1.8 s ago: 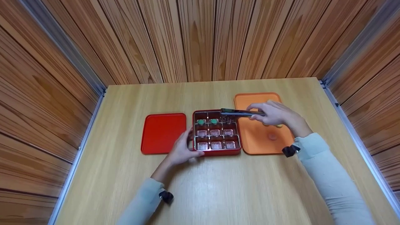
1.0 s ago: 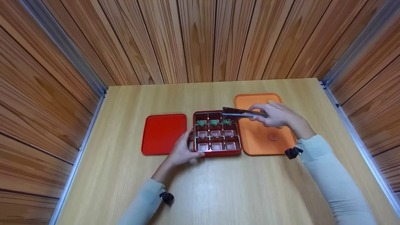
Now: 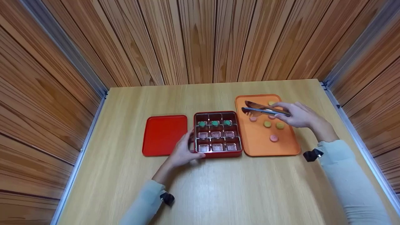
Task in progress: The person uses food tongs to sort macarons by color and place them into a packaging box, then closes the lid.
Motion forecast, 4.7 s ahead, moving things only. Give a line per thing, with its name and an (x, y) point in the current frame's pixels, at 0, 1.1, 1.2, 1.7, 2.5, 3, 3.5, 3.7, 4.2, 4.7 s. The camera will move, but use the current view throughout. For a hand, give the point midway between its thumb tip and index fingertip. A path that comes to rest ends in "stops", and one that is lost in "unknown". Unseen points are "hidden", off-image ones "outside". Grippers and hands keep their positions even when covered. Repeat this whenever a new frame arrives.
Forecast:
metal food tongs: (265, 110) (265, 116) (265, 116) (265, 117) (266, 117) (267, 113) (262, 109) (260, 107) (255, 105) (247, 106)
pink macaron: (253, 118) (253, 118) (253, 118) (253, 118) (253, 117) (253, 112) (249, 107) (247, 106) (241, 104) (233, 106)
right hand: (275, 114) (275, 119) (275, 119) (275, 121) (276, 122) (278, 118) (272, 112) (272, 111) (267, 110) (259, 110)

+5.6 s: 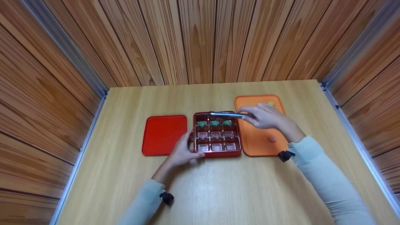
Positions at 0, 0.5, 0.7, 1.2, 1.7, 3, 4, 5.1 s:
metal food tongs: (230, 114) (223, 120) (220, 122) (217, 126) (217, 127) (240, 115) (267, 113) (284, 113)
pink macaron: (216, 116) (208, 122) (206, 124) (203, 129) (202, 135) stops
right hand: (243, 117) (236, 121) (233, 124) (229, 127) (229, 127) (250, 118) (278, 117) (294, 119)

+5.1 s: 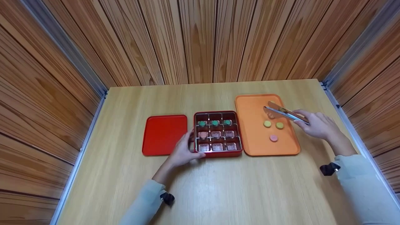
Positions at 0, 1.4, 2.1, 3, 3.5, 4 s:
metal food tongs: (284, 112) (286, 116) (286, 115) (279, 113) (275, 116) (275, 117)
pink macaron: (271, 115) (271, 115) (273, 114) (264, 119) stops
right hand: (295, 118) (294, 122) (295, 121) (289, 118) (286, 121) (285, 121)

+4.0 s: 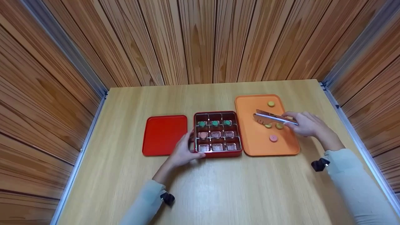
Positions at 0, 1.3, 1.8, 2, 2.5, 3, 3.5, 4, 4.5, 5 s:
metal food tongs: (274, 117) (258, 110) (245, 115) (241, 116) (234, 121) (231, 125) (231, 126) (231, 125) (244, 121) (258, 120)
pink macaron: (263, 118) (245, 108) (233, 113) (229, 115) (220, 119) (218, 123) (219, 124) (217, 134) stops
right hand: (285, 122) (269, 114) (256, 118) (252, 119) (244, 123) (242, 128) (243, 128) (243, 127) (253, 124) (267, 124)

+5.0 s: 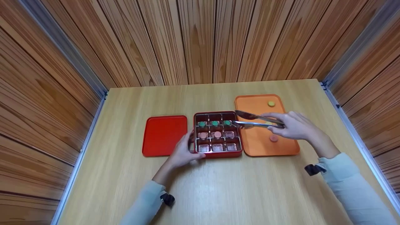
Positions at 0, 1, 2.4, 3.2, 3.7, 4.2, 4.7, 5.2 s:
metal food tongs: (258, 121) (281, 127) (288, 134) (289, 132) (287, 125) (277, 119) (263, 117) (250, 119)
pink macaron: (274, 138) (274, 138) (274, 138) (274, 135) (273, 122) (263, 116) (249, 115) (237, 118)
right hand: (267, 124) (292, 131) (299, 138) (299, 138) (298, 130) (288, 124) (274, 121) (261, 122)

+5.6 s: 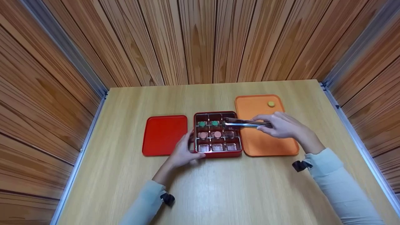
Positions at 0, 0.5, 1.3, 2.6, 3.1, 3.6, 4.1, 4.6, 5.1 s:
metal food tongs: (246, 123) (246, 127) (246, 126) (274, 121) (281, 122) (282, 124) stops
pink macaron: (233, 122) (231, 126) (229, 134) stops
right hand: (258, 127) (257, 131) (257, 130) (283, 125) (290, 126) (292, 128) (291, 130) stops

